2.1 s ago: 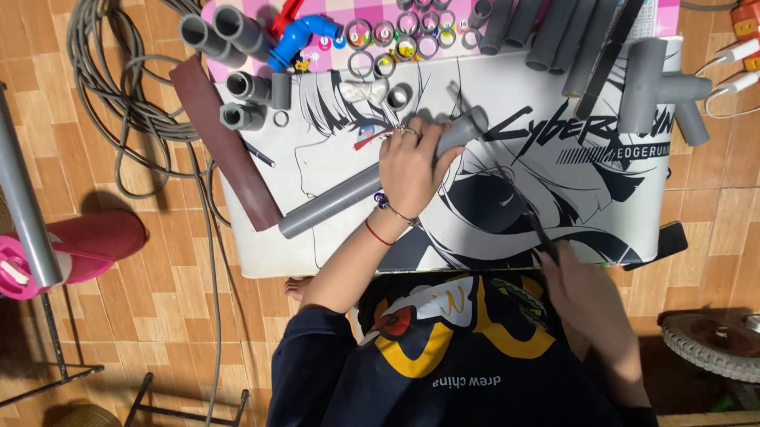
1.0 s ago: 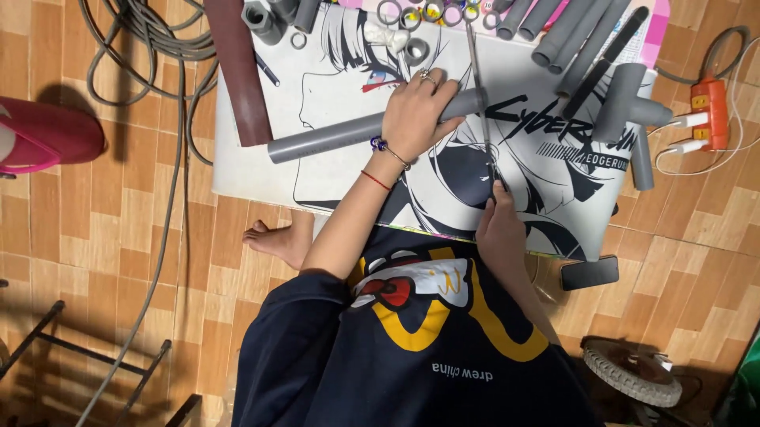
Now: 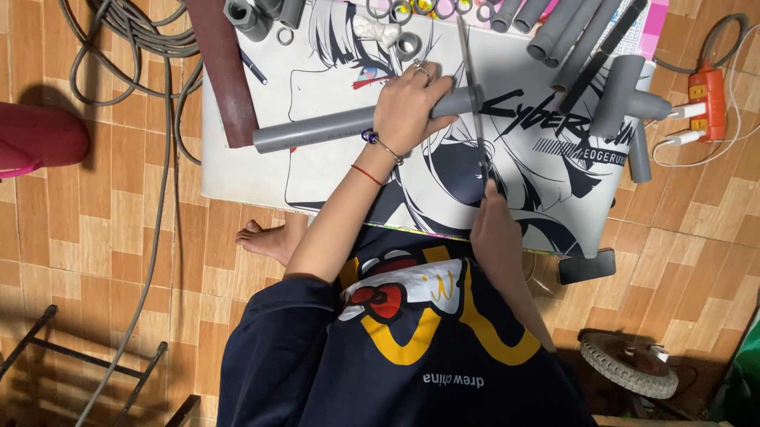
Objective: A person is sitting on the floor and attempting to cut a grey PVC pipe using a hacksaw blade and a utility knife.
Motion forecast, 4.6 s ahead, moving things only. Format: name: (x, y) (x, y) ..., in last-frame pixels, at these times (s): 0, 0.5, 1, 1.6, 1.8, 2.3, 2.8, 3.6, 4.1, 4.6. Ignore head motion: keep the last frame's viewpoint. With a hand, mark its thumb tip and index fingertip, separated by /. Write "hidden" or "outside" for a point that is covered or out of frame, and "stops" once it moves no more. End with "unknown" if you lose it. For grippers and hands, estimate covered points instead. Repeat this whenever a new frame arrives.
hacksaw with black handle: (477, 119) (475, 106) (471, 109) (475, 106) (527, 89) (480, 105) (479, 100) (478, 101) (475, 96) (476, 116)
right hand: (481, 206)/(491, 187) (482, 188)/(488, 172) (461, 199)/(472, 175) (473, 190)/(480, 178) (502, 174)/(526, 158) (485, 192)/(496, 175) (482, 190)/(492, 173) (479, 188)/(487, 174) (476, 180)/(481, 163) (484, 207)/(494, 190)

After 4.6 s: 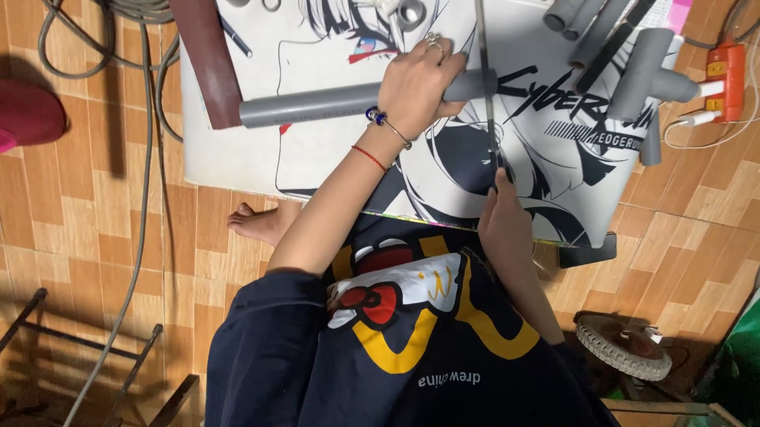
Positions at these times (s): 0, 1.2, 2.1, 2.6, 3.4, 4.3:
hacksaw with black handle: (488, 95) (487, 78) (481, 82) (587, 119) (661, 61) (510, 117)
left hand: (455, 101)/(455, 62) (455, 96)/(457, 60) (451, 90)/(448, 62) (472, 94)/(463, 58) (483, 100)/(474, 62) (484, 104)/(457, 71)
right hand: (490, 195)/(501, 177) (489, 171)/(495, 157) (472, 185)/(481, 165) (547, 230)/(567, 219) (626, 189)/(648, 175) (520, 212)/(530, 189)

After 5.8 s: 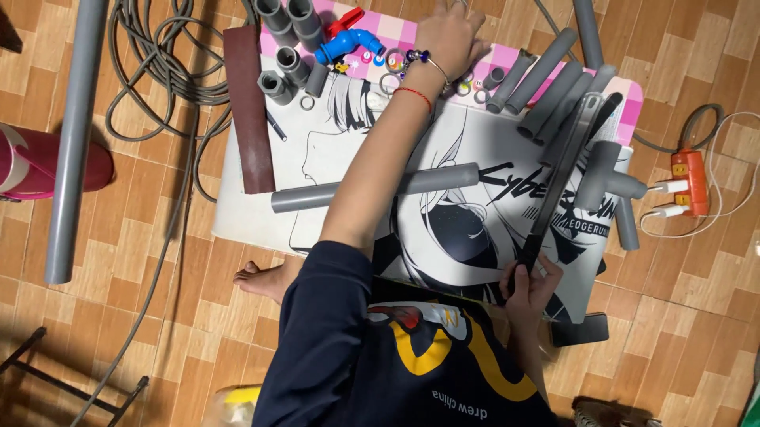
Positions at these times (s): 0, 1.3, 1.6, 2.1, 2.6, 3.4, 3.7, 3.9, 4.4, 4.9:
left hand: (485, 41)/(475, 17) (443, 70)/(452, 54) (427, 73)/(436, 54) (443, 82)/(445, 49) (471, 49)/(477, 40) (380, 63)/(381, 45) (372, 72)/(381, 58) (385, 61)/(380, 60) (355, 62)/(348, 59) (494, 80)/(494, 80)

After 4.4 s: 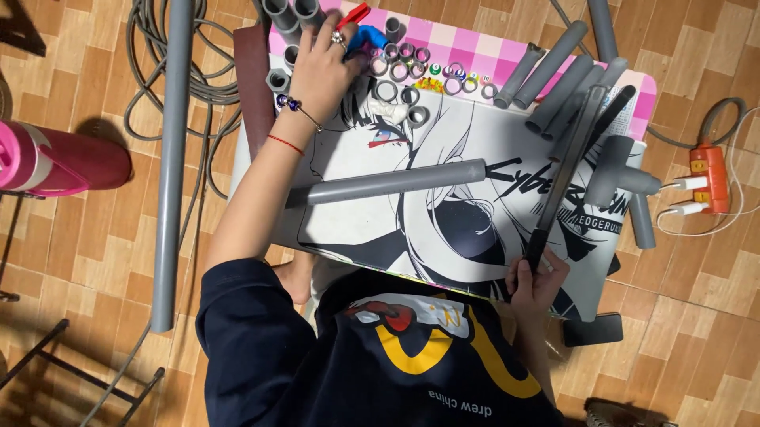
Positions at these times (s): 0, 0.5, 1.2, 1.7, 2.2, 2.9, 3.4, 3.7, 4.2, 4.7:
grey PVC pipe: (380, 184) (380, 184) (380, 184) (385, 180) (394, 180) (403, 183) (426, 180) (438, 176) (446, 172) (437, 170)
hacksaw with black handle: (566, 176) (566, 180) (563, 178) (523, 174) (493, 193) (559, 185) (521, 204) (526, 201) (529, 202) (542, 202)
left hand: (362, 58)/(354, 56) (502, 73)/(502, 74) (445, 59)/(447, 59) (455, 191)/(460, 154) (443, 193)/(444, 148) (343, 210)/(326, 181) (391, 194)/(378, 153) (413, 194)/(398, 147) (419, 196)/(400, 139) (403, 189)/(383, 134)
right hand: (522, 264)/(544, 251) (521, 265)/(543, 253) (521, 262)/(542, 248) (514, 249)/(524, 231) (508, 263)/(513, 244) (542, 266)/(558, 248) (524, 277)/(530, 257) (522, 275)/(535, 255) (524, 282)/(534, 260) (531, 284)/(542, 267)

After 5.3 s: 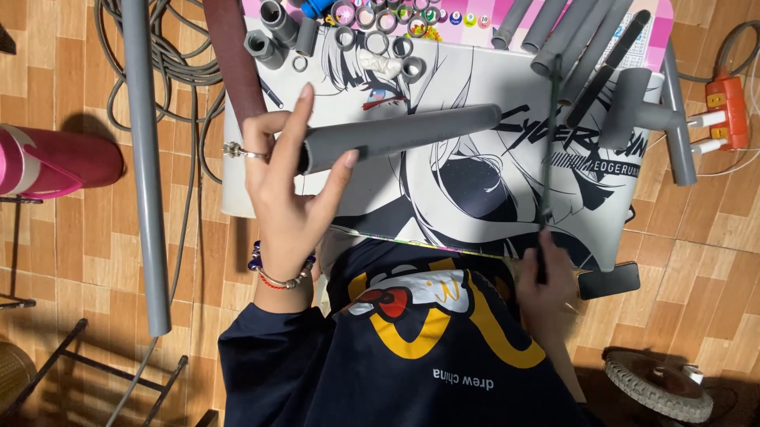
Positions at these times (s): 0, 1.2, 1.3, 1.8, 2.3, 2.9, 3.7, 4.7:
grey PVC pipe: (401, 133) (400, 140) (379, 156) (403, 169) (369, 149) (371, 149) (372, 142) (378, 142)
hacksaw with black handle: (549, 164) (566, 156) (568, 156) (568, 158) (549, 164) (497, 160) (486, 148) (479, 135)
left hand: (354, 150)/(309, 90) (379, 186)/(371, 152) (339, 205)/(303, 164) (338, 236)/(297, 220) (292, 186)/(259, 154) (431, 170)/(424, 126) (461, 131)/(454, 107) (462, 138)/(456, 115)
right hand: (529, 254)/(541, 231) (542, 249)/(560, 230) (544, 251)/(561, 230) (543, 249)/(561, 231) (536, 245)/(553, 223) (509, 239)/(514, 213) (505, 235)/(510, 205) (492, 223)/(493, 190)

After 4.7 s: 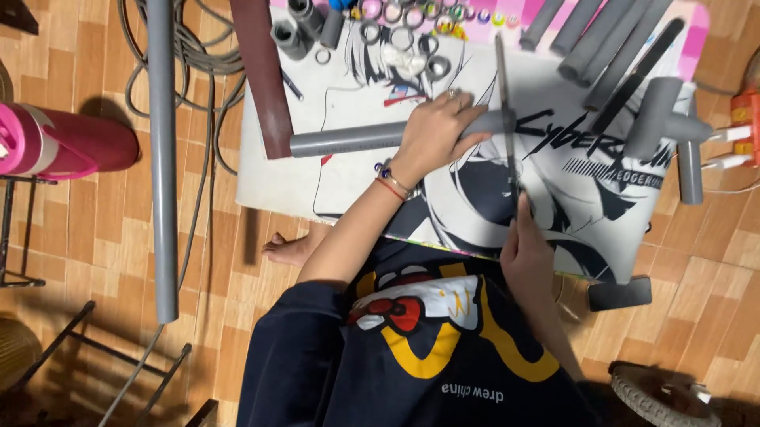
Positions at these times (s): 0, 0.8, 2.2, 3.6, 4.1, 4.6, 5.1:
hacksaw with black handle: (508, 130) (569, 105) (582, 87) (525, 119) (514, 117) (514, 125) (512, 99)
left hand: (491, 133)/(484, 108) (489, 130)/(481, 102) (307, 150)/(253, 123) (475, 130)/(477, 97) (488, 122)/(477, 93) (489, 125)/(476, 94) (485, 126)/(475, 101)
right hand: (515, 222)/(520, 189) (545, 197)/(566, 168) (562, 193)/(579, 162) (536, 202)/(545, 169) (528, 211)/(534, 178) (524, 219)/(533, 186) (521, 190)/(528, 157)

